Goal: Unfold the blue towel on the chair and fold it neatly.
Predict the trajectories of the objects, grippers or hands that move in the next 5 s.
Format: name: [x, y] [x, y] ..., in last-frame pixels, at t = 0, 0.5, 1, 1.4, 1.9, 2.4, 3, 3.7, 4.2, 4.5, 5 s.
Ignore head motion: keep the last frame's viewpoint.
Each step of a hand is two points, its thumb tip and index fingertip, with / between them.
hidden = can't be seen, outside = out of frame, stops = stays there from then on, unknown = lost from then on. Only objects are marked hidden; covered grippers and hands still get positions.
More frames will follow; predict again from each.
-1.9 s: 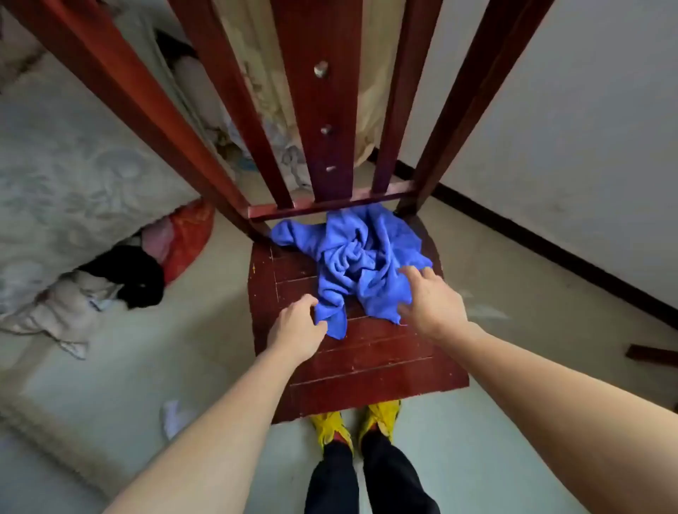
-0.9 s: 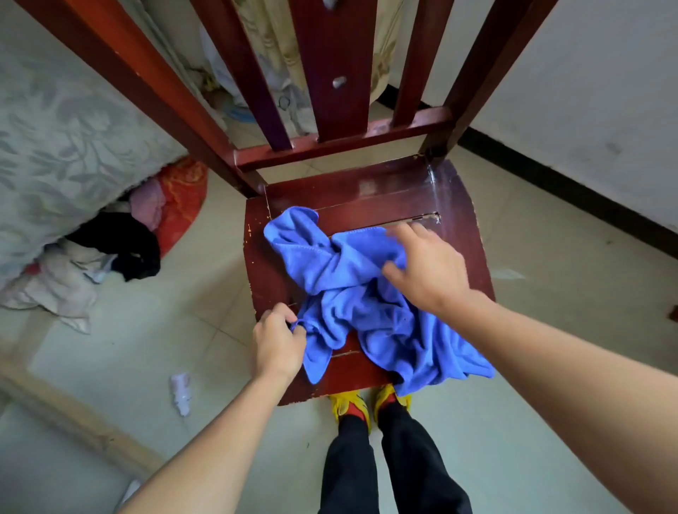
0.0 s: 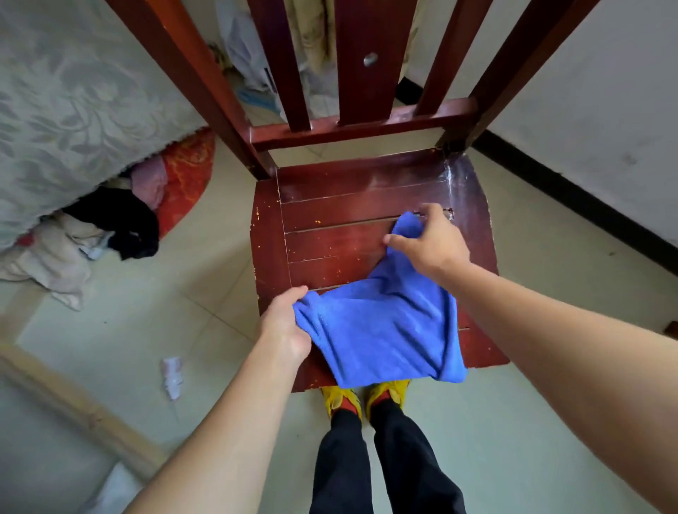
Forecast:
blue towel: [390, 323] [372, 275] [374, 269] [376, 270] [371, 267] [372, 283] [371, 271] [372, 276] stops
left hand: [302, 289]/[309, 294] [260, 223]/[270, 197] [286, 190]/[262, 196] [295, 256]/[286, 267] [277, 205]/[263, 211] [322, 347]/[307, 362] [314, 351]/[303, 349] [306, 383]/[300, 376] [278, 304]/[265, 311] [299, 307]/[273, 297] [293, 306]/[287, 309]
right hand: [387, 238]/[414, 218] [469, 155]/[477, 182] [450, 174]/[465, 183] [462, 244]/[471, 250] [453, 202]/[464, 206] [452, 328]/[467, 331] [469, 326]/[479, 333] [484, 339]/[486, 327] [487, 271]/[487, 261] [472, 289]/[488, 278] [483, 298]/[485, 310]

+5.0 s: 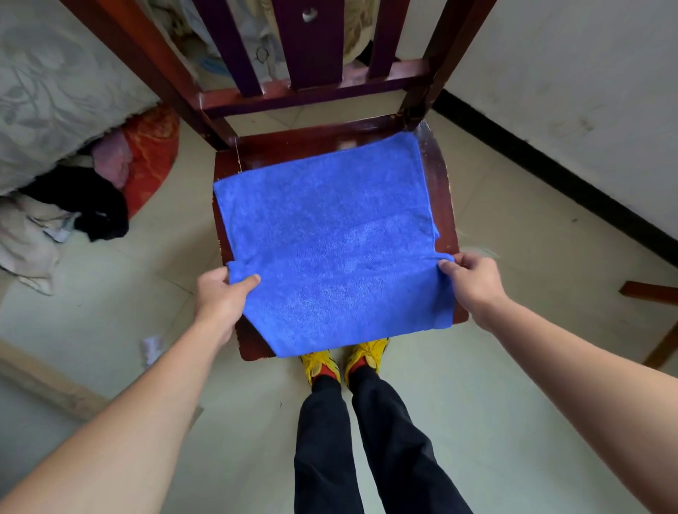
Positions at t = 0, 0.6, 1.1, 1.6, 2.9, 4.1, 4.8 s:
blue towel: [337, 246] [338, 247] [338, 246] [336, 250] [364, 437] [346, 300] [339, 261]
left hand: [258, 275]/[253, 278] [292, 321]/[286, 319] [255, 243]/[239, 251] [294, 340]/[281, 347] outside [205, 324]/[218, 327] [223, 205]/[223, 204]
right hand: [442, 261]/[444, 273] [435, 289]/[442, 299] [422, 211]/[427, 208] [435, 299]/[450, 307] outside [491, 267]/[481, 266] [416, 157]/[418, 166]

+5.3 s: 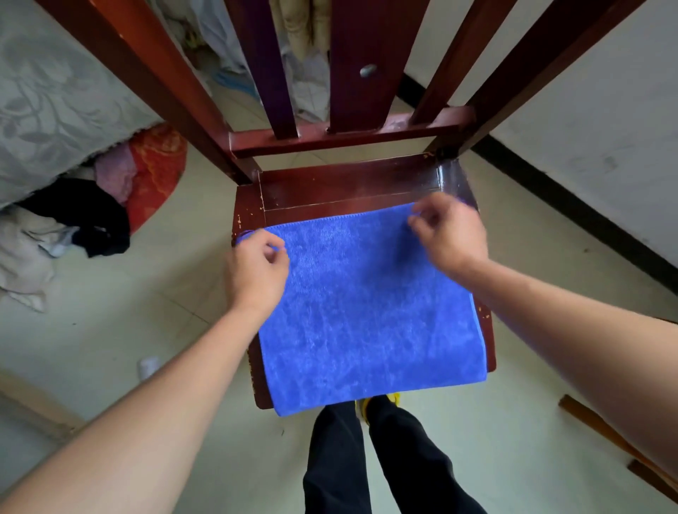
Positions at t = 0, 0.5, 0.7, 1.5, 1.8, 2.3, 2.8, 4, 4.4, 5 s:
blue towel: [362, 302] [366, 304] [365, 304] [368, 269] [369, 271] [376, 264] [372, 282] [370, 308] [373, 319] [377, 285]
left hand: [280, 251]/[282, 246] [268, 285]/[265, 272] [253, 251]/[235, 228] [301, 269]/[298, 271] [276, 334]/[257, 335] [262, 341]/[262, 350] [275, 383]/[264, 379] [291, 414]/[289, 419] [282, 430]/[275, 436] [262, 267]/[255, 272]
right hand: [412, 220]/[413, 213] [462, 261]/[465, 254] [445, 217]/[459, 195] [439, 234]/[442, 228] [489, 316]/[493, 313] [494, 315]/[501, 327] [493, 359]/[493, 343] [478, 382]/[481, 387] [479, 399]/[485, 410] [499, 254]/[498, 258]

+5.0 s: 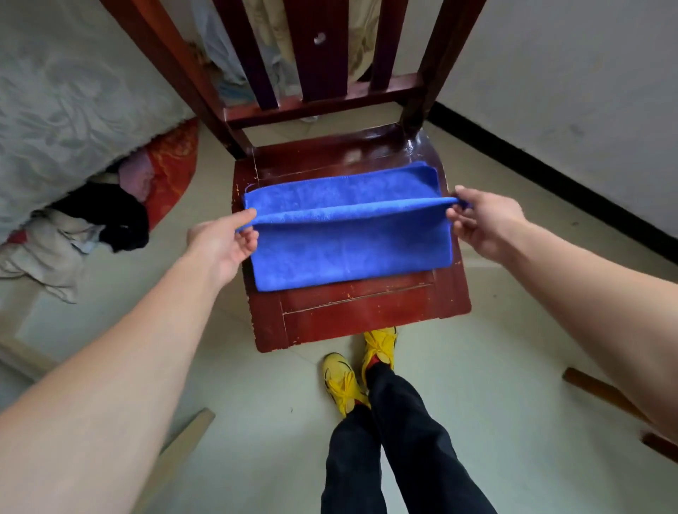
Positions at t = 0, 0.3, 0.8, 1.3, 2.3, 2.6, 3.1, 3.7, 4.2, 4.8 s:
blue towel: [352, 228] [348, 226] [351, 221] [346, 218] [364, 220] [378, 216] [327, 225] [327, 224] [330, 229] [330, 228]
left hand: [254, 216]/[248, 220] [254, 198]/[254, 198] [275, 182]/[276, 172] [304, 214]/[305, 209] [337, 265]/[317, 191] [340, 263]/[314, 192] [244, 259]/[238, 241] [281, 210]/[299, 202] [310, 276]/[301, 203] [321, 202]/[325, 203]
right hand: [454, 194]/[452, 196] [425, 179]/[431, 177] [402, 153]/[402, 152] [401, 172]/[397, 164] [437, 203]/[444, 200] [442, 187]/[453, 169] [302, 234]/[313, 208] [313, 271]/[313, 266] [356, 199]/[353, 196] [352, 251]/[377, 245]

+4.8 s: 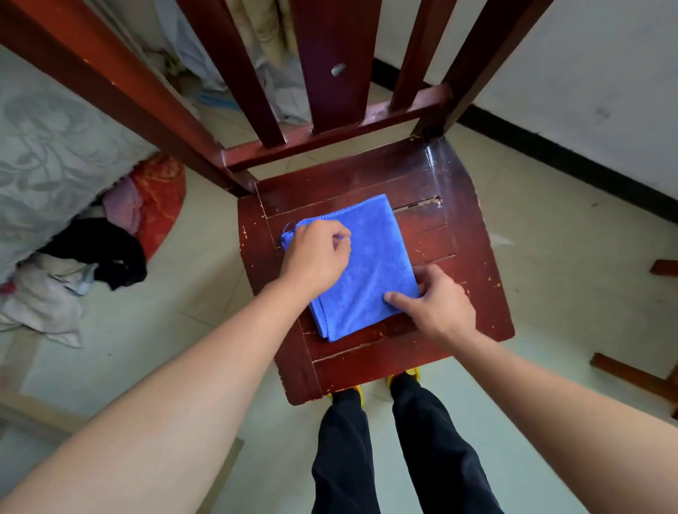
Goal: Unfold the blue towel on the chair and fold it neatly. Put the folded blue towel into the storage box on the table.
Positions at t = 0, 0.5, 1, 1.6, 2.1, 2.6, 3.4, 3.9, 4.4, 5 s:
blue towel: [355, 267] [372, 264] [367, 281] [369, 282] [390, 318] outside hidden hidden hidden hidden
left hand: [343, 242]/[347, 240] [343, 176]/[341, 215] [311, 271]/[316, 243] [348, 273]/[350, 239] [343, 317]/[361, 290] outside unknown
right hand: [384, 293]/[409, 279] [424, 283]/[421, 264] [403, 325]/[405, 321] [392, 303]/[401, 286] [423, 349]/[430, 324] outside unknown

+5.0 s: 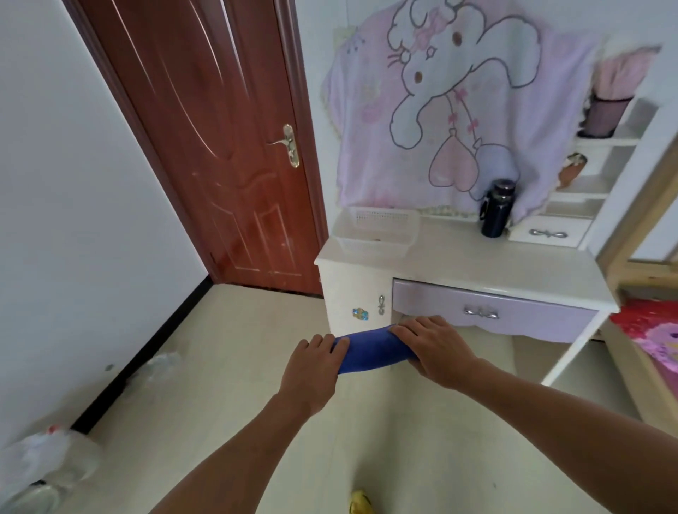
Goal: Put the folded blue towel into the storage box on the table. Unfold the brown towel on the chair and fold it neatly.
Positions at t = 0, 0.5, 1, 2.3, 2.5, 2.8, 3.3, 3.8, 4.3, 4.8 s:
blue towel: [373, 349] [372, 238] [373, 209] [354, 231] [354, 230] [354, 223] hidden hidden hidden hidden
left hand: [323, 393]/[337, 358] [343, 262]/[350, 244] [360, 224]/[358, 218] [361, 238]/[359, 247] [359, 236]/[355, 245] [329, 235]/[327, 243] [221, 327]/[213, 334] outside outside outside
right hand: [415, 362]/[399, 336] [397, 247]/[388, 230] [387, 205]/[379, 202] [364, 228]/[354, 222] [365, 226]/[354, 223] [340, 203]/[334, 204] [233, 274]/[221, 280] [30, 499]/outside outside outside

